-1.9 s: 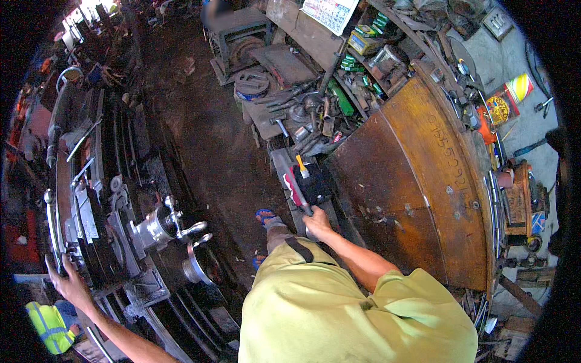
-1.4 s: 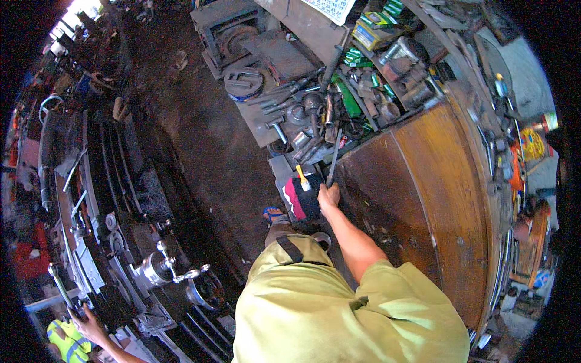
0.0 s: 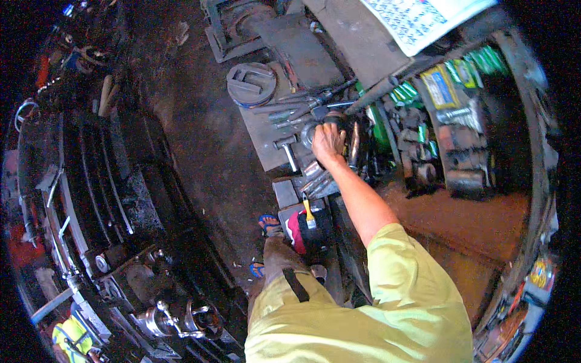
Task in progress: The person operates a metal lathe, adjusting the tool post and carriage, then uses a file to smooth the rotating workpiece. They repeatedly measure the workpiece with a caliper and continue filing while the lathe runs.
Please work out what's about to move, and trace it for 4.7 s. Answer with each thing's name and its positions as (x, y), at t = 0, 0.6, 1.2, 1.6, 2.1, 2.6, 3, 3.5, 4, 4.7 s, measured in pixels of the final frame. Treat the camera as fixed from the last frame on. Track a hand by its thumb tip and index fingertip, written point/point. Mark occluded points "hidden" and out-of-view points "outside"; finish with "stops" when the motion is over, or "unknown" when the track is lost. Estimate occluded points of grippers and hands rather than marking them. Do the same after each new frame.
dark piece of emery cloth: (334, 120) (321, 114) (244, 193) outside outside outside (118, 362) outside (117, 362) outside
left hand: (91, 354)/(89, 357) (84, 362)/outside (92, 350)/(89, 355) outside/(171, 361) outside outside stops
right hand: (319, 134)/(320, 131) (321, 119)/(329, 112) (252, 190)/(242, 178) (167, 362)/outside outside (117, 358)/(112, 358) (116, 352)/(113, 351) (117, 352)/(114, 351) (116, 350)/(113, 350) (119, 355)/(116, 354)

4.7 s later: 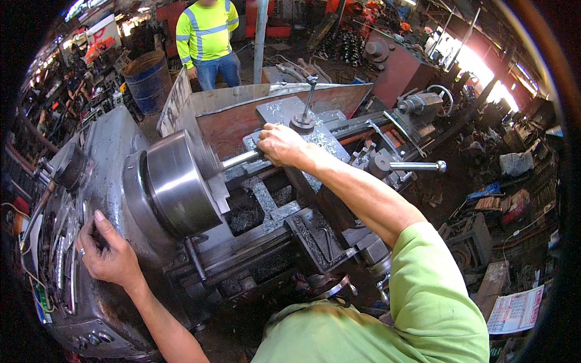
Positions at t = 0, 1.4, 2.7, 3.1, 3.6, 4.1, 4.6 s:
dark piece of emery cloth: (261, 152) (254, 153) hidden (392, 137) (401, 221) (395, 194) (394, 188)
large steel carriage handwheel: (329, 289) (329, 289) (329, 289) (329, 289) (324, 293) (310, 292) (316, 292)
left hand: (95, 212)/(92, 219) (96, 211)/(93, 217) (100, 206)/(95, 214) (96, 212)/(92, 214) (320, 311)/(311, 308) (328, 291)/(326, 292) (336, 283)/(338, 286)
right hand: (267, 154)/(267, 149) (263, 157)/(260, 150) (287, 137)/(286, 136) (387, 153)/(401, 125) (397, 227)/(405, 212) (390, 198)/(398, 182) (388, 188)/(394, 179)

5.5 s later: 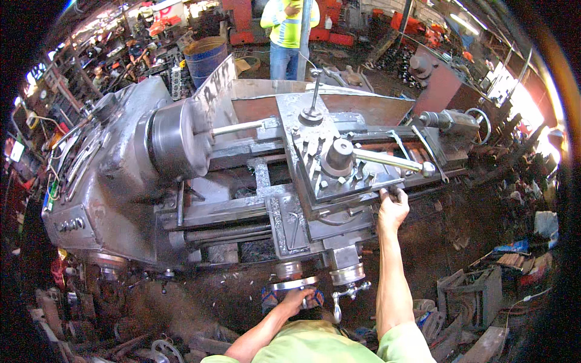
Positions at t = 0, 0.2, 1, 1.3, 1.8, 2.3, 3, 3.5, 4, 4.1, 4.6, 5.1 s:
dark piece of emery cloth: (393, 193) (398, 207) hidden hidden hidden hidden hidden hidden hidden hidden hidden hidden
left hand: (312, 289)/(312, 290) (284, 293)/(282, 295) (300, 302)/(297, 307) (325, 292)/(326, 298) (312, 301)/(311, 308) (287, 303)/(290, 308) (285, 295)/(280, 300) (284, 299)/(280, 291) (273, 298)/(272, 290) (272, 298)/(270, 294) (273, 298)/(269, 296) (276, 301)/(269, 296)
right hand: (382, 188)/(390, 187) (392, 206)/(397, 201) (336, 320)/(334, 315) (328, 312)/(326, 311) (325, 316)/(328, 316) (328, 318)/(330, 318) (335, 314)/(338, 312) (334, 317)/(340, 311) (343, 319)/(348, 314) (362, 312)/(367, 312) (330, 314)/(337, 313) (342, 309)/(358, 297)

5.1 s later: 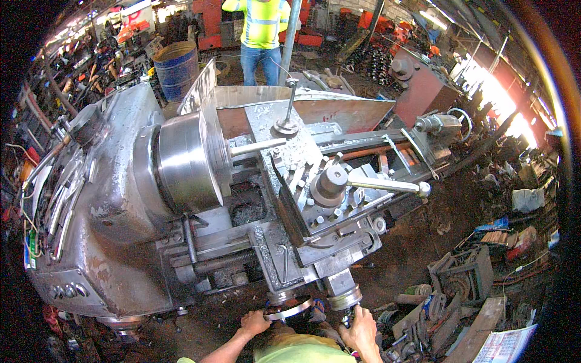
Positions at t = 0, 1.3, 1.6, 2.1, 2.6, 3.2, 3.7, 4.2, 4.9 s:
left hand: (271, 321)/(263, 316) (269, 321)/(264, 317) (268, 318)/(264, 314) (265, 316)/(262, 312) (268, 318)/(265, 312) (277, 319)/(274, 309) (278, 319)/(274, 307) (276, 317)/(274, 307) (266, 317)/(260, 315)
right hand: (341, 326)/(355, 312) (351, 326)/(352, 311) (351, 323)/(353, 307) (352, 322)/(353, 308) (352, 323)/(353, 308) (354, 320)/(348, 308) (356, 319)/(348, 308) (354, 316)/(352, 304) (352, 313)/(354, 307)

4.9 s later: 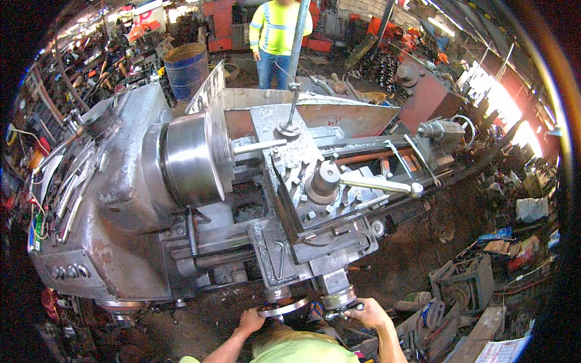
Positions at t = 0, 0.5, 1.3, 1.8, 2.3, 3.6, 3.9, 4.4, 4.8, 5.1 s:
large steel carriage handwheel: (283, 308) (283, 307) (281, 307) (283, 308) (284, 309) (275, 311) (281, 310) (272, 305) (253, 301) (274, 295)
left hand: (262, 314)/(257, 312) (262, 314)/(258, 310) (265, 313)/(257, 310) (284, 320)/(281, 316) (280, 313)/(280, 312) (281, 315)/(278, 314) (301, 323)/(302, 321) (285, 317)/(280, 322) (265, 316)/(264, 318) (294, 303)/(291, 307)
right hand: (346, 314)/(348, 308) (346, 315)/(347, 309) (347, 313)/(352, 309) (343, 317)/(346, 312) (354, 318)/(362, 317) (380, 325)/(384, 325) (366, 330)/(369, 328) (353, 361)/(355, 360) outside outside

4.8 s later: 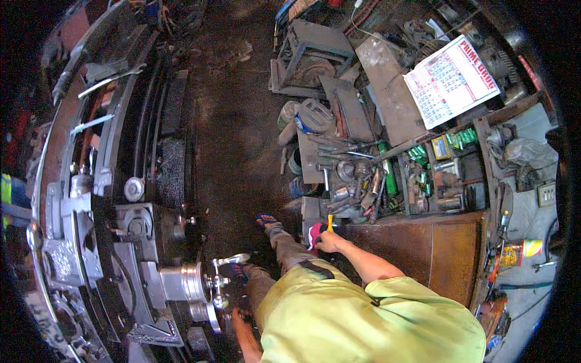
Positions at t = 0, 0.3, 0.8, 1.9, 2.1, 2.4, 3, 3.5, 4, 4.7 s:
large steel carriage handwheel: (214, 315) (209, 299) (203, 306) (226, 288) (217, 293) (217, 293) (217, 293) hidden hidden hidden
left hand: (233, 305)/(236, 305) (223, 278)/(227, 281) (221, 285)/(222, 289) (260, 290)/(251, 284) (248, 322)/(238, 318) (320, 331)/(323, 328) (303, 318)/(306, 315) outside (305, 352)/(308, 348) outside
right hand: (314, 247)/(316, 244) (322, 237)/(324, 236) (330, 249)/(334, 247) (310, 241)/(307, 238) (277, 242)/(275, 237) (259, 246)/(257, 238) (233, 298)/(228, 288) (230, 328)/(222, 321) unknown

